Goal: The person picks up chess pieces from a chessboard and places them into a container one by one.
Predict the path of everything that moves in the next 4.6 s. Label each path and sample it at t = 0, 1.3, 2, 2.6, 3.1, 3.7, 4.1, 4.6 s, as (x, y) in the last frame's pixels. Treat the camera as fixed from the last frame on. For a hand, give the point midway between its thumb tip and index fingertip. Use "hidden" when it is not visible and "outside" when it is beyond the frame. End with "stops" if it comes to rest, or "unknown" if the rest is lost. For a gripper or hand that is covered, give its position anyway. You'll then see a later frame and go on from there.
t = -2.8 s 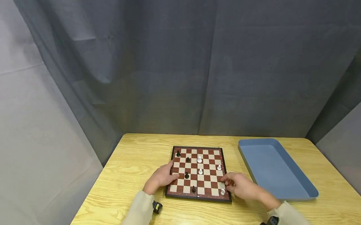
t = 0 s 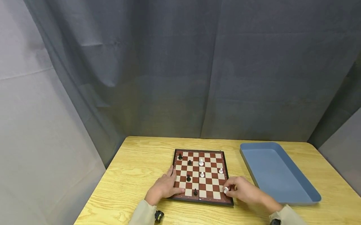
white chess pawn: (226, 190) (244, 159) (255, 157) (254, 158) (249, 161) stops
right hand: (227, 190) (245, 160) (256, 158) (257, 159) (256, 158) (241, 160) (232, 165) (225, 167)

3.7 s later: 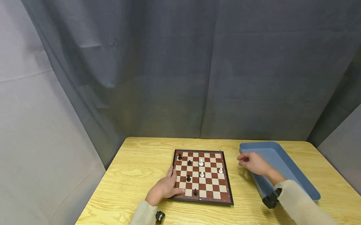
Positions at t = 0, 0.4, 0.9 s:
right hand: (241, 160) (232, 165) (225, 167)

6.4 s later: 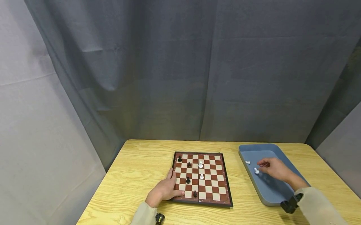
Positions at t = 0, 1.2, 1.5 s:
right hand: (260, 166) (236, 168) (225, 170)

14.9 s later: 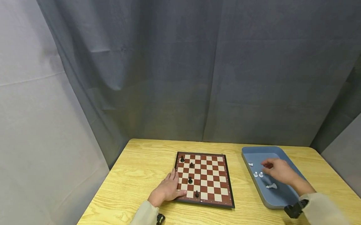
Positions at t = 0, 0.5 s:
right hand: (263, 166) (234, 174)

